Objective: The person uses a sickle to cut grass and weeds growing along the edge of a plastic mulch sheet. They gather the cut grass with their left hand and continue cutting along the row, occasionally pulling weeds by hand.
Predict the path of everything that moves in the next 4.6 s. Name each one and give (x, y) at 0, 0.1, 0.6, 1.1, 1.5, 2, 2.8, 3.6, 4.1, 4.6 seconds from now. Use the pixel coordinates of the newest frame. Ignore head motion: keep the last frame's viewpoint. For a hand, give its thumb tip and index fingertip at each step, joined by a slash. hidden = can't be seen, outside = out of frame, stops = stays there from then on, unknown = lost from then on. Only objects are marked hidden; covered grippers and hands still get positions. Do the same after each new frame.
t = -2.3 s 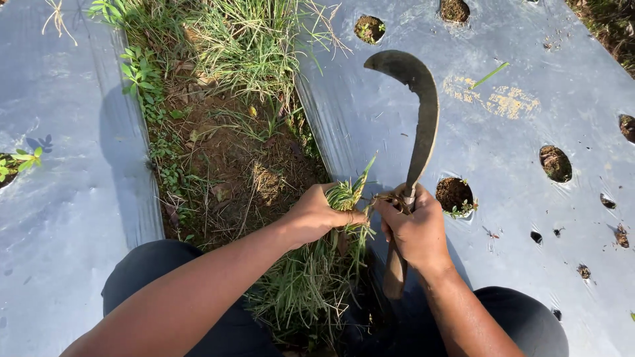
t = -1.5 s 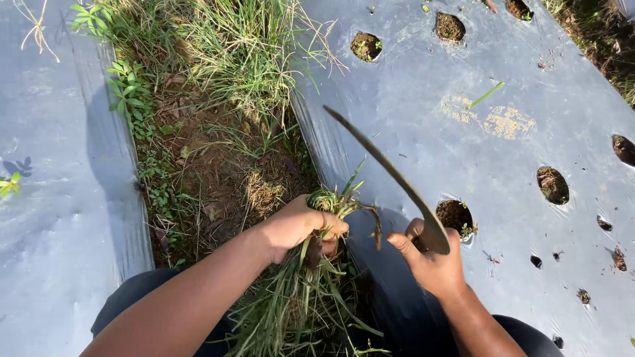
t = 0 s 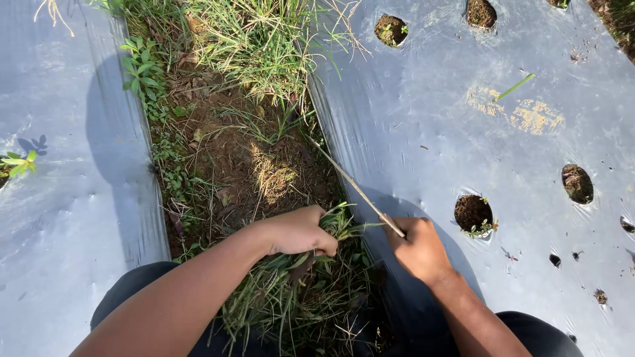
curved sickle with wooden handle: (369, 203) (365, 202) (352, 237) (345, 254) (347, 252) (353, 230) (345, 242) (370, 214) (351, 210) (369, 208)
bundle of green grass: (294, 263) (286, 253) (284, 228) (281, 226) (278, 231) (288, 242) (280, 251) (309, 273) (308, 264) (308, 246)
left hand: (332, 252)/(331, 231) (327, 231)/(319, 213) (321, 211)/(314, 210) (325, 204)/(309, 216) (320, 215)/(309, 222) (321, 230)/(316, 231) (326, 235)/(318, 214) (362, 273)/(362, 215) (354, 272)/(362, 235) (342, 247)/(335, 243)
right hand: (387, 221)/(401, 248) (387, 221)/(401, 249) (372, 253)/(386, 277) (372, 264)/(382, 288) (372, 254)/(382, 279) (362, 248)/(379, 269) (369, 244)/(383, 268) (350, 250)/(346, 238) (356, 241)/(360, 250) (368, 235)/(370, 225)

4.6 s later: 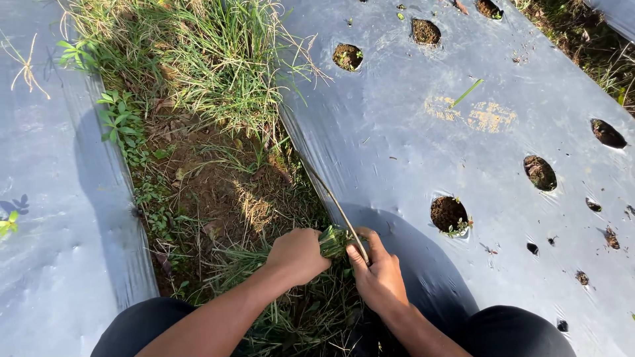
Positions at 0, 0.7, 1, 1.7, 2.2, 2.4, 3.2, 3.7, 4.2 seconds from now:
curved sickle with wooden handle: (346, 221) (315, 259) (321, 266) (330, 258) (333, 249) (326, 261) (338, 248) (334, 266) (338, 247)
bundle of green grass: (293, 266) (235, 241) (244, 245) (257, 257) (254, 260) (252, 260) (256, 269) stops
left hand: (325, 263)/(319, 260) (275, 232)/(266, 235) (281, 229)/(277, 239) (308, 243)/(293, 253) (291, 243)/(275, 238) (284, 239)/(272, 232) (302, 250)/(286, 248) (295, 246)/(307, 250) (295, 247)/(282, 243)
right hand: (349, 247)/(350, 237) (338, 278)/(349, 292) (345, 277)/(360, 295) (351, 266)/(362, 290) (341, 267)/(364, 290) (343, 273)/(363, 296) (340, 271)/(364, 288) (349, 267)/(365, 289) (344, 264)/(366, 283)

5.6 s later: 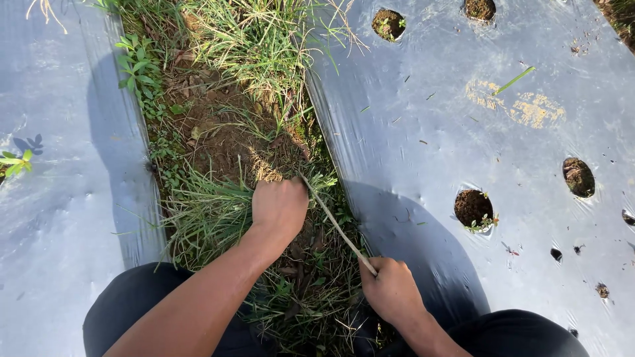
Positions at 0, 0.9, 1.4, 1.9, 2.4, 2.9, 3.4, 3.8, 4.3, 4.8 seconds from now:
curved sickle with wooden handle: (346, 240) (360, 226) (349, 232) (369, 220) (358, 253) (364, 210) (356, 216) (387, 205) (354, 216) (336, 236)
bundle of green grass: (248, 206) (273, 224) (284, 250) (288, 241) (286, 257) (299, 267) (308, 269) (317, 271) (313, 266) (316, 255)
left hand: (284, 198)/(292, 203) (312, 207)/(297, 207) (324, 230)/(310, 233) (327, 216)/(310, 199) (315, 229)/(304, 252) (341, 255)/(331, 259) (345, 264)/(336, 265) (371, 272)/(360, 260) (362, 233)/(331, 226) (352, 220)/(348, 224)
right hand: (360, 260)/(381, 285) (360, 245)/(383, 269) (355, 245)/(374, 267) (366, 235)/(385, 260) (366, 240)/(384, 264) (372, 240)/(383, 252) (347, 247)/(354, 239) (364, 229)/(364, 241) (349, 252)/(363, 258) (344, 270)/(344, 268)

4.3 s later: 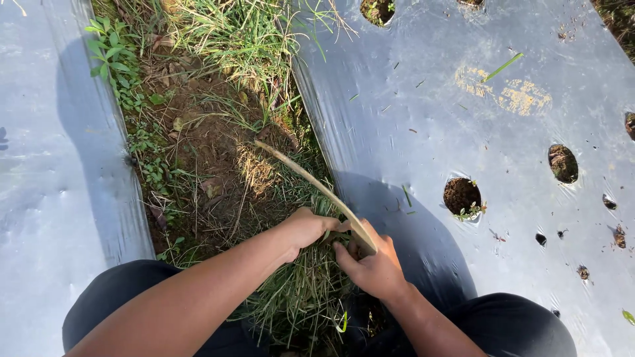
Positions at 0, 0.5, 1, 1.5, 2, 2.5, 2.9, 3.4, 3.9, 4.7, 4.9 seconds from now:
curved sickle with wooden handle: (343, 208) (325, 229) (348, 206) (356, 200) (356, 204) (360, 203) (373, 200) (326, 221) (342, 229) (376, 190) (348, 208)
bundle of green grass: (303, 260) (305, 249) (308, 245) (307, 222) (322, 246) (307, 205) (294, 196) (263, 173) (270, 176) (322, 250) (316, 268)
left hand: (352, 225)/(321, 218) (341, 213)/(338, 216) (331, 201)/(320, 201) (312, 177)/(280, 180) (346, 209)/(346, 222) (315, 173)/(291, 181) (297, 160)/(292, 177) (242, 131)/(242, 155) (248, 136)/(249, 157) (350, 258)/(345, 252) (350, 277)/(340, 272)
right hand: (339, 245)/(352, 251) (334, 263)/(334, 262) (341, 244)/(344, 243) (342, 241)/(346, 246) (334, 242)/(340, 245) (344, 242)/(347, 246) (356, 231)/(359, 246) (333, 247)/(345, 264) (339, 245)/(347, 263) (345, 243)/(364, 218) (345, 241)/(355, 242)

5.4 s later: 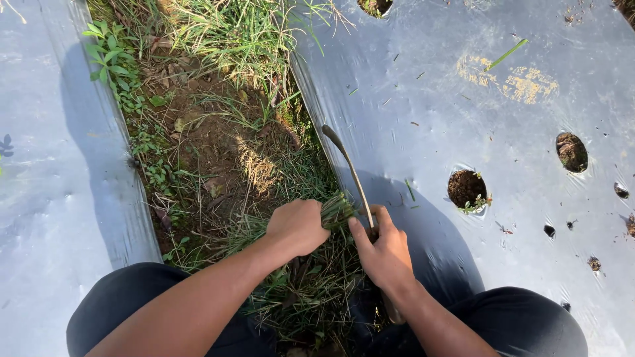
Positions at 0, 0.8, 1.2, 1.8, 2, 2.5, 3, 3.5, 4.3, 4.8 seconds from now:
curved sickle with wooden handle: (362, 196) (320, 233) (328, 235) (339, 222) (341, 221) (338, 225) (345, 216) (355, 210) (342, 219) (341, 215)
bundle of green grass: (293, 234) (249, 199) (244, 196) (242, 201) (243, 201) (249, 199) (262, 202) (261, 202) (252, 212) (255, 212)
left hand: (327, 230)/(318, 220) (295, 187)/(285, 203) (285, 182)/(278, 196) (274, 198)/(278, 198) (282, 195)/(278, 204) (305, 199)/(287, 197) (313, 205)/(296, 197) (289, 199)/(295, 202) (283, 192)/(292, 197) (284, 202)/(286, 199)
right hand: (355, 219)/(359, 222) (341, 258)/(365, 275) (350, 254)/(373, 277) (357, 242)/(379, 272) (357, 245)/(373, 271) (352, 242)/(370, 268) (360, 246)/(375, 257) (356, 237)/(378, 256) (358, 255)/(371, 262) (351, 239)/(373, 260)

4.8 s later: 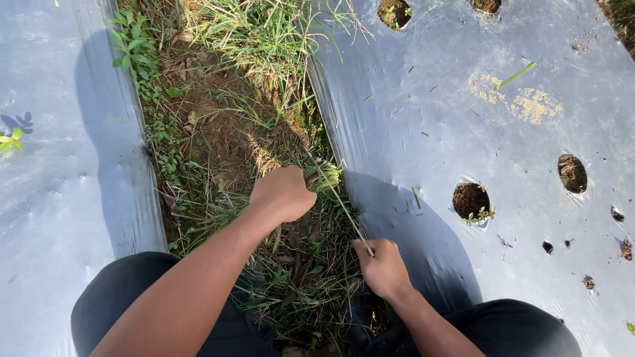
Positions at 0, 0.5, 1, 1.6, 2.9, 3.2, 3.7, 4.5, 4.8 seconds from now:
bundle of green grass: (268, 205) (272, 215) (283, 232) (270, 219) (283, 248) (276, 230) (243, 184) (281, 213) (277, 216)
left hand: (297, 198)/(298, 195) (311, 208)/(303, 212) (325, 222)/(311, 220) (315, 202)/(294, 171) (327, 237)/(304, 232) (314, 223)/(310, 190) (284, 180)/(285, 183) (324, 200)/(311, 207) (318, 196)/(295, 169)
right hand: (356, 240)/(377, 261) (365, 255)/(377, 264) (356, 252)/(373, 258) (358, 246)/(375, 261) (360, 245)/(373, 259) (354, 241)/(374, 260) (352, 250)/(372, 269) (357, 243)/(376, 260) (360, 246)/(381, 265)

